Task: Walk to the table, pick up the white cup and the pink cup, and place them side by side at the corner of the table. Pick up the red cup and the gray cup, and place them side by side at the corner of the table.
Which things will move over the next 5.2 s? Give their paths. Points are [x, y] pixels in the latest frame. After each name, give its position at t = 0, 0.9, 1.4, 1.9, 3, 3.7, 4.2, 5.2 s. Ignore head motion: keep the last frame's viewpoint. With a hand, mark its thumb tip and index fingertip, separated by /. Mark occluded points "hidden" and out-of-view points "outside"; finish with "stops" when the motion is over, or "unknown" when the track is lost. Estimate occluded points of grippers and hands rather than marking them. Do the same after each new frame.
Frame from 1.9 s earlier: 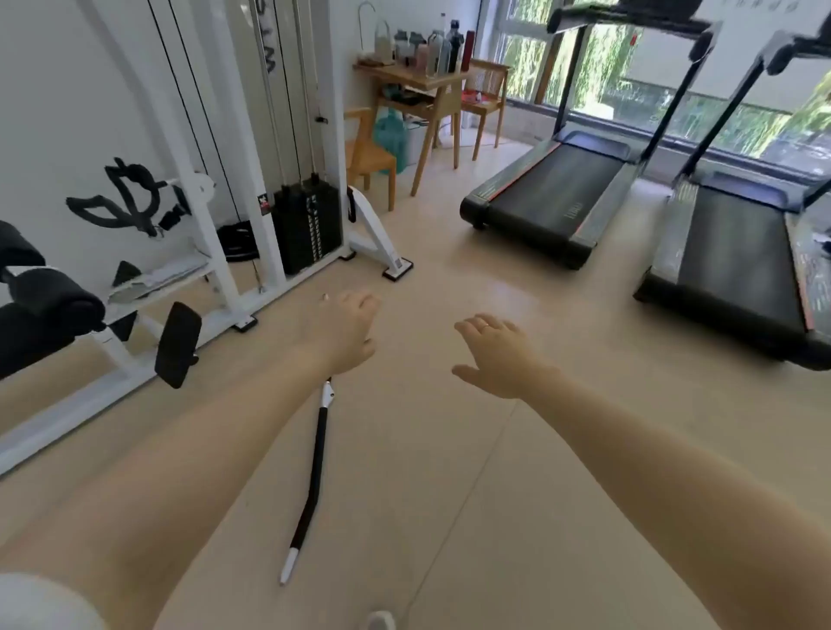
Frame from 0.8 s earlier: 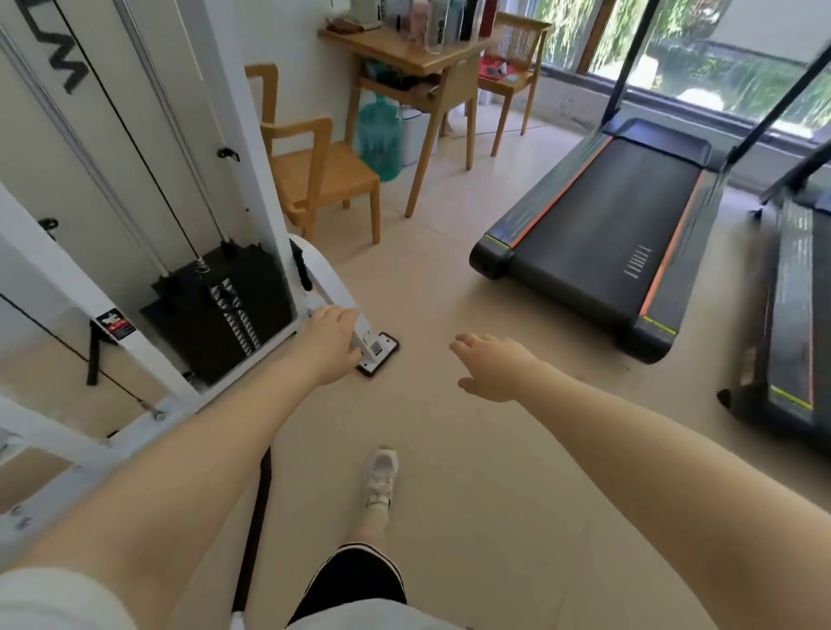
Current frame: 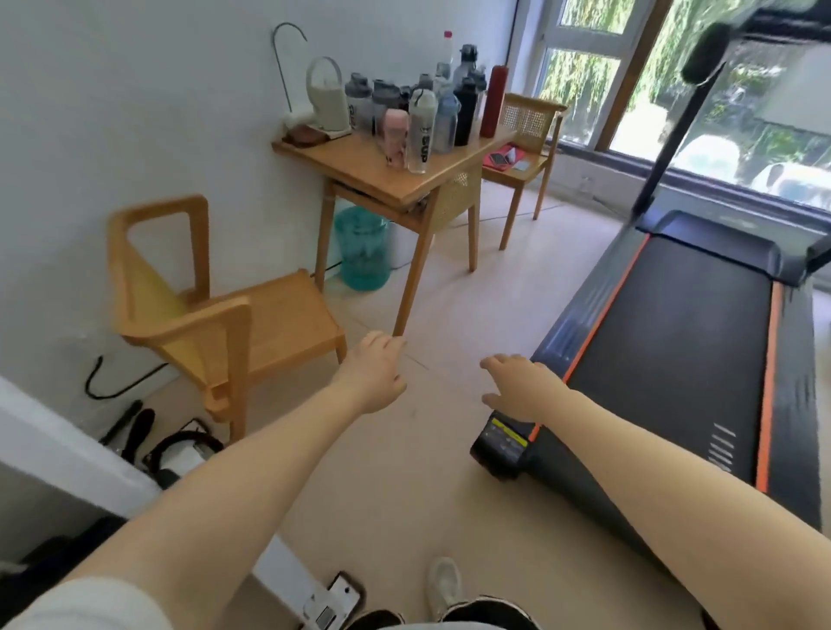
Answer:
pink cup: [395, 136] [395, 136] [397, 140] [388, 137] [328, 121] stops
white-lidded bottle with navy loop: [419, 127] [419, 127] [420, 124] [419, 124] [339, 102] [339, 91] stops
left hand: [404, 369]/[404, 330] [418, 106]/[411, 91] [412, 128]/[395, 107] [405, 122]/[376, 110] [339, 116]/[315, 100] [388, 85]/[380, 74] [511, 86]/[513, 79] [510, 46]/[492, 50]
right hand: [481, 392]/[480, 359] [441, 115]/[443, 102] [426, 109]/[404, 82] [430, 114]/[405, 97] [333, 95]/[331, 78] [389, 72]/[384, 62] [531, 101]/[530, 98] [484, 59]/[474, 51]

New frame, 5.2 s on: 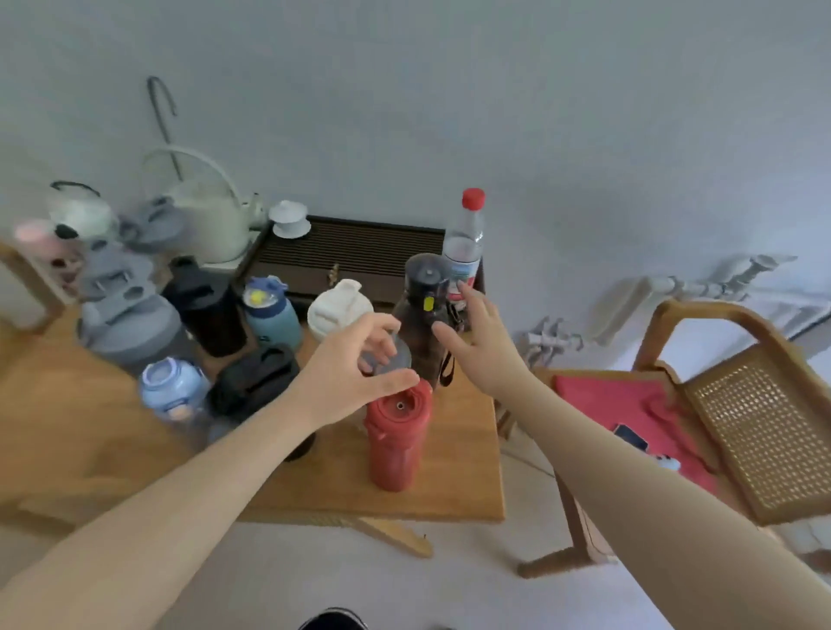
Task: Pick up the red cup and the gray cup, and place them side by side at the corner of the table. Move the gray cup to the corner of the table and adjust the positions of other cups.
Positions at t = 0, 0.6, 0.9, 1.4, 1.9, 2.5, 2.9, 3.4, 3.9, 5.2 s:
white-lidded bottle with navy loop: [83, 221] [83, 221] [83, 221] [83, 221] [83, 221] [83, 221] [83, 221] [83, 221] [83, 221] [89, 200]
red thermos: [396, 435] [398, 429] [371, 457] outside outside outside outside outside stops
square smoky gray bottle with yellow button: [423, 316] [433, 330] [474, 389] [120, 411] outside outside outside outside outside [66, 198]
left hand: [420, 370]/[410, 323] [436, 439]/[406, 375] [395, 440]/[351, 384] outside outside outside outside outside outside [51, 213]/[79, 183]
right hand: [431, 321]/[456, 277] [415, 321]/[431, 279] [451, 372]/[441, 325] [13, 369]/[45, 302] outside outside outside outside outside [77, 192]/[109, 159]

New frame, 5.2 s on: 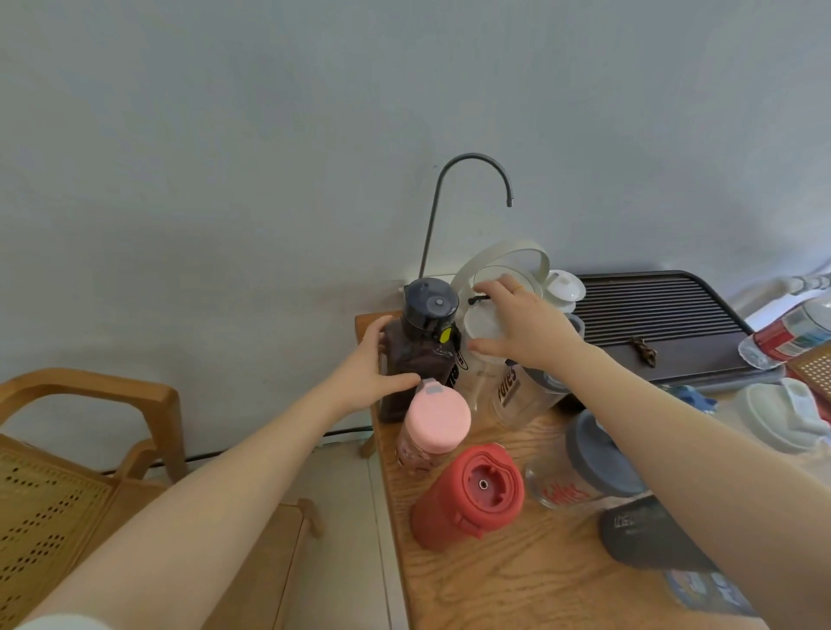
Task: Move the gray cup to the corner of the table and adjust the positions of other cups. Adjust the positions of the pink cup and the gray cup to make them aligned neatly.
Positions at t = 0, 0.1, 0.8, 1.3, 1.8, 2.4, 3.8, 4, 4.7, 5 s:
pink cup: [430, 427] [430, 427] [431, 418] [431, 409] [439, 410] [464, 409] [497, 411] [513, 415] [566, 428] [554, 440]
square smoky gray bottle with yellow button: [418, 348] [419, 346] [427, 331] stops
clear shaker with gray lid and red print: [584, 465] [584, 465] [584, 465] [584, 465] [571, 456] [520, 464] [520, 464] [531, 477] [513, 474] [494, 460]
clear shaker with gray lid and black lettering: [532, 390] [532, 390] [538, 375] [535, 351] [540, 343] stops
left hand: [424, 377]/[396, 317] [416, 380]/[382, 324] [437, 399]/[378, 332] [443, 413]/[388, 367] [461, 434]/[436, 382] [462, 414]/[441, 390] [551, 485]/[574, 433] [542, 471]/[625, 449] [537, 523]/[568, 429] [484, 483]/[535, 429]
right hand: [465, 343]/[472, 285] [468, 351]/[487, 277] [531, 388]/[555, 294] [546, 353]/[555, 283] [585, 489]/[569, 381] [533, 445]/[531, 361] [516, 441]/[463, 404] [523, 440]/[479, 409] [587, 468]/[547, 411] [557, 461]/[540, 399]

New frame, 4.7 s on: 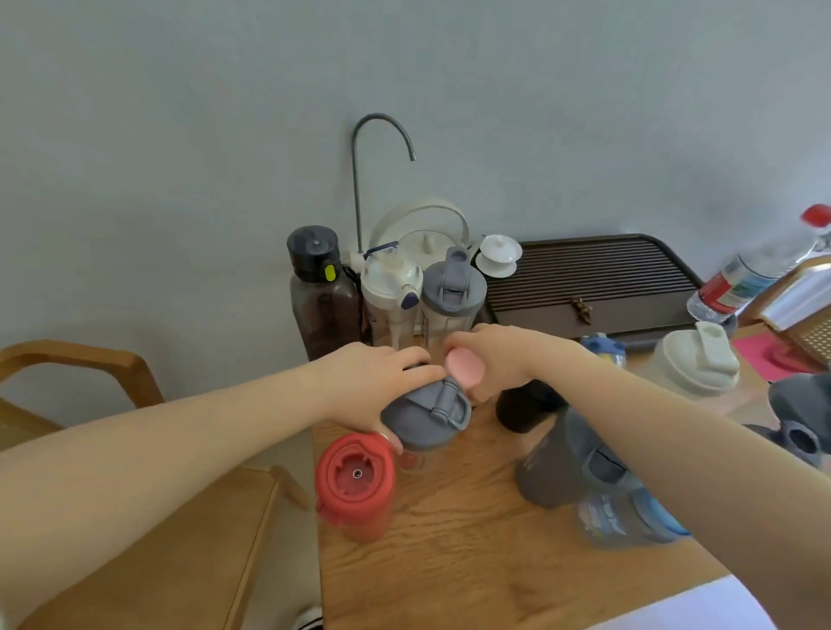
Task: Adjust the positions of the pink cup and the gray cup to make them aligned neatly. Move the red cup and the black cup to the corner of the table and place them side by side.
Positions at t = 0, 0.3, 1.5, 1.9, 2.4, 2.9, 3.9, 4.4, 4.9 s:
pink cup: [465, 370] [453, 382] [413, 386] [442, 438] [463, 454] [484, 457] stops
red thermos: [356, 485] [356, 485] [356, 485] [356, 485] [362, 500] [415, 413] [400, 364] stops
clear shaker with gray lid and red print: [423, 418] [401, 404] [348, 363] [340, 371] [332, 360] [332, 360] [332, 360] [329, 358] [328, 351]
small black shaker: [528, 405] [528, 405] [528, 405] [528, 405] [528, 405] [539, 395] [452, 370] stops
left hand: [406, 444]/[447, 363] [359, 410]/[412, 362] [344, 394]/[368, 331] [355, 384]/[360, 300] [372, 542]/[399, 435] [445, 410]/[432, 327] [417, 367]/[406, 279] [355, 382]/[305, 307] [358, 397]/[308, 297]
right hand: [468, 400]/[441, 353] [439, 394]/[436, 342] [396, 393]/[430, 337] [438, 454]/[444, 384] [481, 479]/[451, 397] [521, 372]/[529, 319] [435, 346]/[469, 321] [438, 392]/[470, 344] [443, 379]/[483, 333]

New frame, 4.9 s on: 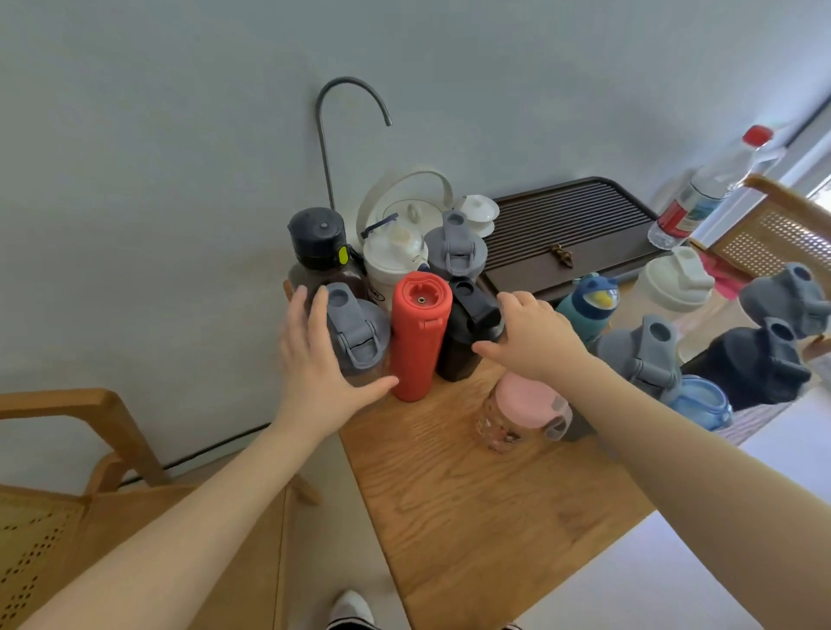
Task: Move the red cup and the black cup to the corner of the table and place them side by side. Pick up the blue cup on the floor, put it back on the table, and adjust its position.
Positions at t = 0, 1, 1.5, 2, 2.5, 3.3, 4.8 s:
pink cup: [519, 410] [525, 409] [529, 402] [623, 416] [566, 437] [584, 427] hidden
clear shaker with gray lid and red print: [357, 338] [351, 354] stops
smoky gray shaker: [632, 365] [537, 317] [527, 304] stops
translucent light blue bottle: [692, 405] [692, 405] [692, 405] [692, 405] [692, 405] [692, 405] [555, 527]
left hand: [398, 377]/[323, 286] [571, 428]/[545, 350] [563, 419]/[551, 346] [685, 405]/[648, 330] [607, 462]/[600, 395] [619, 464]/[582, 387] [528, 534]/[535, 510]
right hand: [472, 342]/[497, 291] [561, 332]/[525, 276] [620, 284]/[602, 228] [664, 293]/[666, 242] [772, 340]/[737, 322] [739, 402]/[725, 401] [598, 560]/[598, 558]

